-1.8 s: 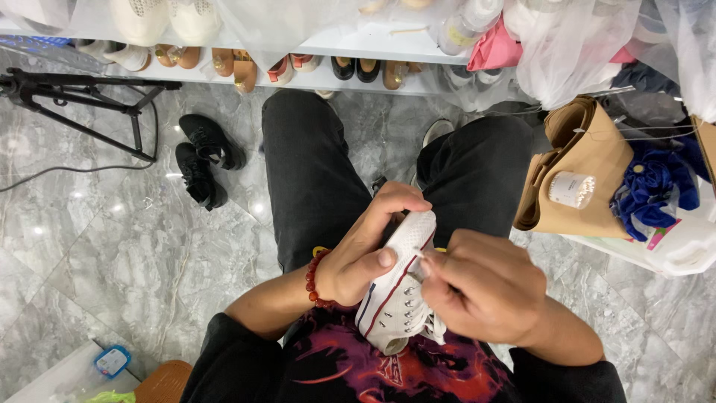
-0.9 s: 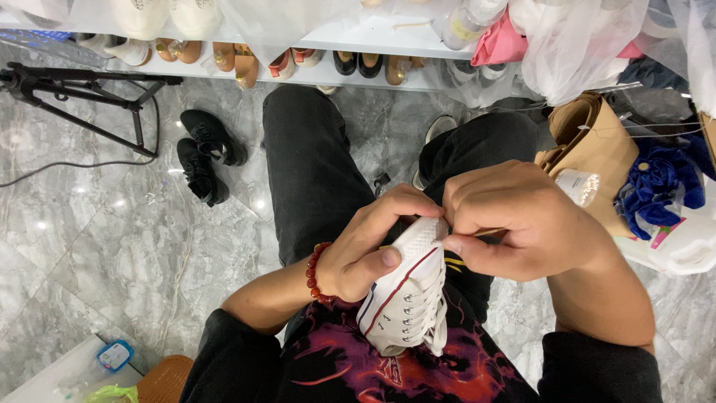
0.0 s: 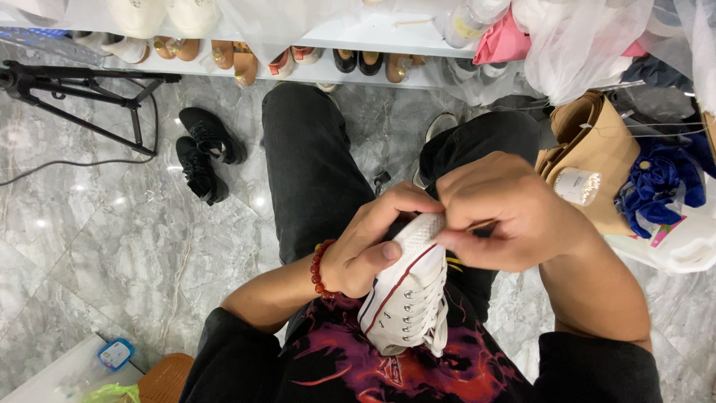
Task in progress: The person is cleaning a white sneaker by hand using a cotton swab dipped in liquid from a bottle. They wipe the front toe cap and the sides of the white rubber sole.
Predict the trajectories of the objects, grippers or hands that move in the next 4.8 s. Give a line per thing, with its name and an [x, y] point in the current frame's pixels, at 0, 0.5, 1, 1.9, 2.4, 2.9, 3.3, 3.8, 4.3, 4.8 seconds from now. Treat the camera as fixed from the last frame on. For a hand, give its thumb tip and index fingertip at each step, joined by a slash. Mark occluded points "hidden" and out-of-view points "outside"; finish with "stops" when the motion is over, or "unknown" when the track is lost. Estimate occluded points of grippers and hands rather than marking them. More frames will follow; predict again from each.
white sneaker with red stripe: [407, 285] [406, 285] [403, 284] [398, 281] [395, 275] [394, 273] [394, 271] [397, 273] [390, 271] [396, 270]
cotton swab: [468, 228] [450, 239] [441, 237] [407, 259] [415, 249] [413, 247] [418, 241] [415, 246] [466, 228] [447, 233]
left hand: [394, 246]/[431, 210] [395, 241]/[430, 205] [394, 236]/[427, 199] [394, 228]/[420, 181] [396, 219]/[416, 179] [396, 217]/[414, 177] [398, 215]/[415, 176] [397, 217]/[415, 175] [362, 205]/[406, 170] [363, 201]/[415, 175]
right hand: [437, 236]/[477, 235] [434, 236]/[475, 240] [425, 236]/[467, 241] [406, 253]/[442, 276] [416, 244]/[451, 267] [412, 247]/[442, 268] [417, 239]/[436, 248] [414, 247]/[426, 248] [451, 224]/[460, 216] [434, 233]/[448, 225]

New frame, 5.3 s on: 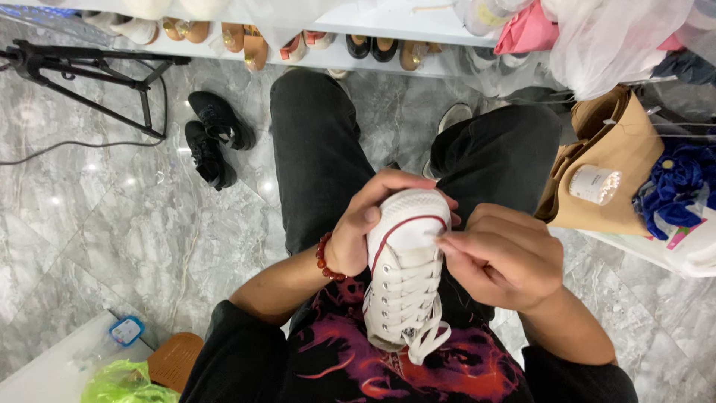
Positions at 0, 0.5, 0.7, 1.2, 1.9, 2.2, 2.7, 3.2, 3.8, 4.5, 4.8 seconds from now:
white sneaker with red stripe: [406, 271] [406, 268] [406, 268] [410, 269] [408, 269] [404, 268] [396, 257] [391, 256] [373, 248] [387, 254] [393, 259]
cotton swab: [445, 240] [430, 251] [436, 248] [443, 244] [428, 246] [451, 229] [514, 178] outside outside [475, 152] [406, 231]
left hand: [373, 206]/[427, 187] [372, 206]/[425, 183] [371, 205]/[423, 182] [374, 210]/[427, 184] [374, 208]/[425, 183] [370, 204]/[420, 179] [350, 191]/[404, 157] [392, 276]/[386, 162] [374, 269]/[359, 171] [390, 277]/[385, 176] [400, 289]/[390, 186]
right hand: [440, 235]/[450, 229] [429, 254]/[431, 249] [435, 251]/[437, 246] [436, 243]/[455, 244] [428, 250]/[441, 251] [449, 224]/[463, 231] [509, 181]/[514, 188] outside outside [491, 143]/[499, 146] [404, 232]/[407, 229]

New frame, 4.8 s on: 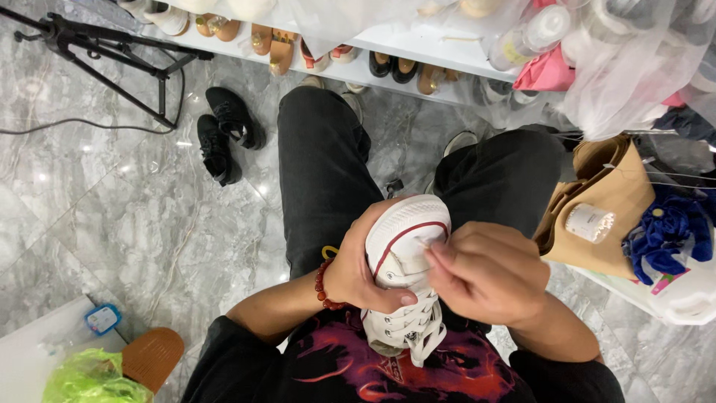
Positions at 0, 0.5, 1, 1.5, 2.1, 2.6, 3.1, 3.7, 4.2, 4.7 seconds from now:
cotton swab: [430, 246] [418, 257] [417, 255] [428, 244] [428, 254] [432, 245] [431, 248] [428, 232] [436, 238] [438, 241]
left hand: [409, 302]/[411, 201] [410, 298]/[409, 201] [412, 296]/[408, 203] [413, 294]/[412, 205] [402, 294]/[407, 204] [397, 292]/[401, 207] [400, 293]/[402, 207] [398, 292]/[405, 209] [393, 292]/[403, 209] [381, 291]/[403, 209]
right hand: [426, 247]/[432, 245] [420, 248]/[428, 252] [428, 249]/[427, 247] [422, 249]/[434, 254] [433, 241]/[447, 254] [429, 243]/[439, 261] [423, 243]/[435, 256] [434, 231]/[446, 232] [433, 232]/[450, 237] [432, 235]/[449, 238]

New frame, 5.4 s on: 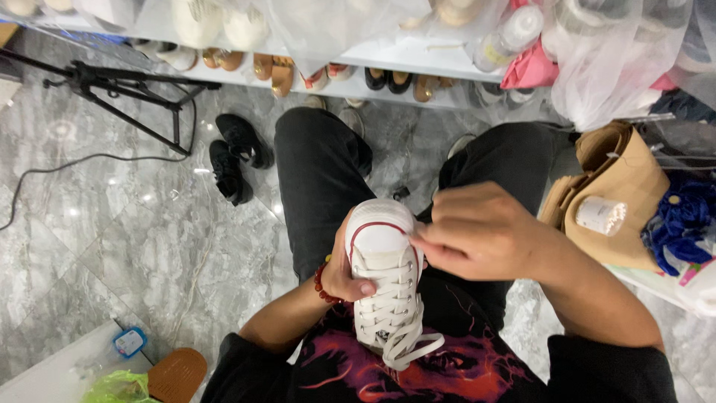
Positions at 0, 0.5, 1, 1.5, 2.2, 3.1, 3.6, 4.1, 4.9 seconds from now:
cotton swab: [415, 236] [426, 247] [422, 241] [421, 231] [412, 233] [391, 252] [386, 255] [402, 252] [414, 243]
left hand: [372, 287]/[392, 208] [372, 293]/[396, 213] [379, 289]/[398, 210] [387, 289]/[401, 212] [394, 292]/[400, 211] [415, 285]/[398, 208] [410, 281]/[392, 204] [406, 287]/[388, 207] [395, 291]/[380, 208]
right hand: [410, 236]/[429, 237] [420, 245]/[452, 247] [417, 235]/[443, 241] [418, 234]/[434, 241] [409, 235]/[418, 235] [400, 254]/[403, 247] [396, 258]/[396, 248] [402, 251]/[412, 250] [409, 244]/[422, 247]

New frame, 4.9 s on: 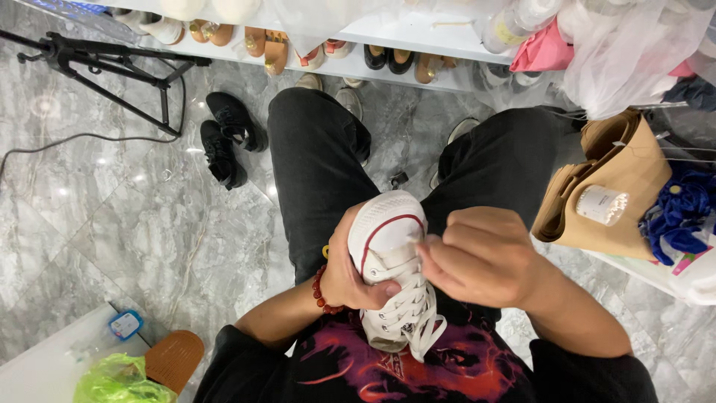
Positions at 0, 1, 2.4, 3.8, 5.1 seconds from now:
white sneaker with red stripe: [394, 272] [393, 274] [387, 276] [371, 254] [378, 238]
cotton swab: [421, 242] [414, 252] [418, 247] [476, 203] [478, 210]
left hand: [398, 289]/[384, 203] [395, 292]/[386, 204] [381, 289]/[387, 204] [341, 250]/[385, 190] [378, 257]/[378, 220]
right hand: [415, 242]/[430, 247] [416, 243]/[453, 263] [419, 243]/[447, 255] [469, 204]/[474, 202] [467, 214]/[473, 207]

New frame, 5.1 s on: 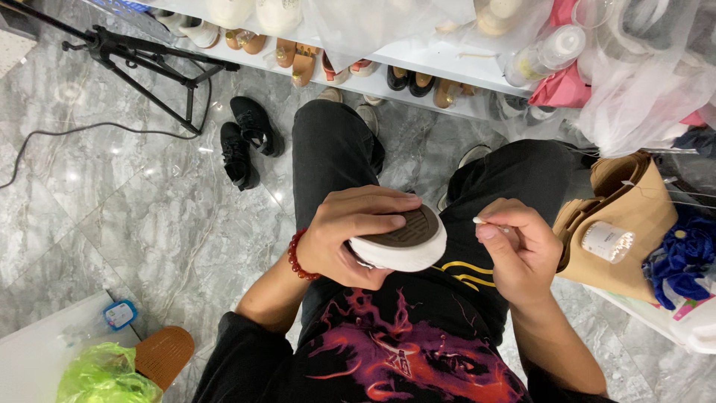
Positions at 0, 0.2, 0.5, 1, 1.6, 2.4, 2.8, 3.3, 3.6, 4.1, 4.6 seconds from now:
white sneaker with red stripe: [397, 241] [405, 244] [403, 237] [368, 216] [358, 248] [355, 238] [357, 243] [369, 264] [364, 264] [362, 260] [363, 259]
cotton swab: [491, 225] [494, 226] [497, 229] [414, 232] [600, 38] [598, 46] [601, 59] [431, 281] [427, 287] [412, 293] [404, 307]
left hand: [394, 259]/[401, 222] [393, 257]/[409, 226] [390, 266]/[404, 219] [387, 247]/[355, 179] [379, 282]/[371, 216] [380, 270]/[365, 208] [386, 275]/[372, 212] [390, 297]/[400, 244] [382, 306]/[400, 255] [381, 298]/[397, 252] [381, 294]/[397, 251]
right hand: [480, 228]/[487, 222] [483, 228]/[489, 223] [487, 231]/[486, 224] [419, 236]/[411, 233] [604, 40]/[603, 41] [595, 45]/[605, 50] [599, 59]/[603, 63] [418, 274]/[426, 277] [406, 282]/[418, 280] [400, 286]/[418, 293] [398, 294]/[423, 305]

